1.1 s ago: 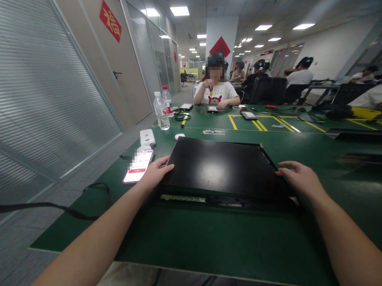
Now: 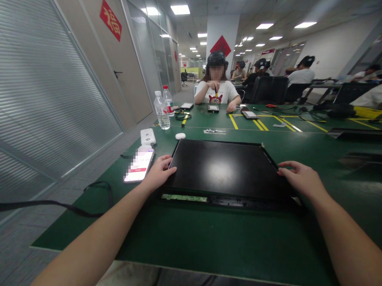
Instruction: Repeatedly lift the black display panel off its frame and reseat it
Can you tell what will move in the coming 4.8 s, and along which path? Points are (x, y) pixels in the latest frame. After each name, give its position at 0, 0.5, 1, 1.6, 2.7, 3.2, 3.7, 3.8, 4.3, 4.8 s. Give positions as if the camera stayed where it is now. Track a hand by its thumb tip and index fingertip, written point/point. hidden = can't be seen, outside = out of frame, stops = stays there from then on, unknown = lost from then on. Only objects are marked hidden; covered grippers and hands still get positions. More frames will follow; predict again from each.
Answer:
left hand: (177, 168)/(177, 162) (177, 167)/(176, 161) (177, 168)/(176, 162) (177, 171)/(176, 165) (178, 172)/(177, 167) (179, 174)/(177, 167) (180, 174)/(178, 166) (180, 175)/(179, 166) (179, 190)/(186, 178) (179, 192)/(186, 182)
right hand: (279, 170)/(278, 169) (278, 170)/(279, 171) (278, 170)/(279, 172) (278, 171)/(278, 171) (280, 170)/(279, 171) (280, 170)/(279, 172) (280, 169)/(279, 172) (280, 169)/(279, 171) (273, 172)/(269, 168) (272, 173)/(267, 171)

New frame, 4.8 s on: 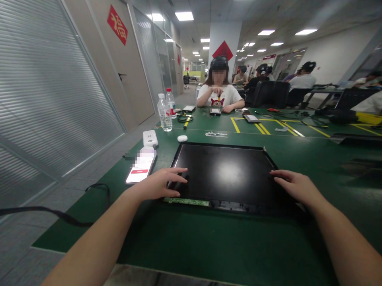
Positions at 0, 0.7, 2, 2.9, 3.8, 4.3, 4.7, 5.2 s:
left hand: (180, 195)/(188, 185) (179, 178)/(181, 168) (175, 167)/(177, 159) (179, 164)/(171, 156) (178, 166)/(180, 159) (174, 167)/(180, 158) (175, 167)/(180, 160) (183, 170)/(181, 160)
right hand: (273, 178)/(269, 176) (280, 174)/(276, 173) (281, 178)/(276, 178) stops

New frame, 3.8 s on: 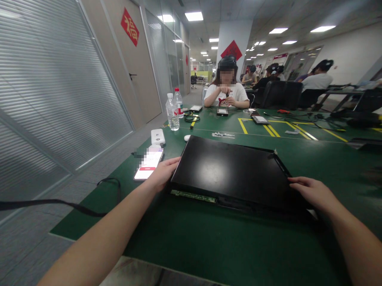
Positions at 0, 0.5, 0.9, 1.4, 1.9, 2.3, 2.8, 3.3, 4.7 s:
black display panel: (233, 170) (233, 170) (233, 170) (232, 169) (233, 168) (234, 164) (241, 162) (256, 166) hidden
left hand: (185, 165)/(188, 158) (181, 166)/(187, 157) (182, 166)/(187, 159) (191, 169)/(189, 160) (190, 166)/(188, 157) (188, 163)/(188, 153) (186, 160)/(186, 150) (189, 162)/(189, 158) (190, 177)/(190, 167)
right hand: (290, 183)/(287, 182) (290, 183)/(287, 182) (290, 183)/(287, 183) (290, 183)/(287, 182) (290, 184)/(288, 182) (290, 179)/(289, 178) (302, 173)/(299, 168) unknown

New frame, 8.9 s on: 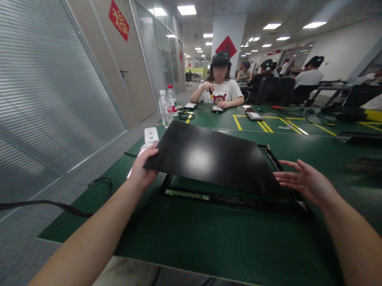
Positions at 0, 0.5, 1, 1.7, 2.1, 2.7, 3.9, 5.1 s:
black display panel: (215, 158) (223, 162) (227, 164) stops
left hand: (161, 149)/(167, 138) (172, 158)/(176, 147) (177, 161)/(181, 150) (179, 163)/(182, 150) (178, 163)/(182, 152) stops

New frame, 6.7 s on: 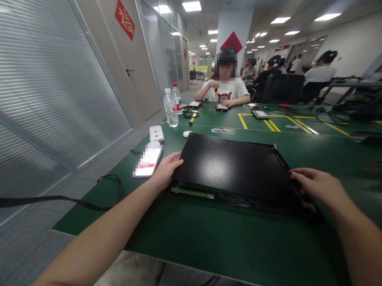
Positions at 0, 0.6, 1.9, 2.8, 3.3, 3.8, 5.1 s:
left hand: (186, 163)/(186, 152) (184, 162)/(186, 152) (186, 160)/(187, 152) (186, 169)/(184, 162) (187, 169)/(185, 162) (187, 170)/(185, 163) (189, 174)/(187, 159)

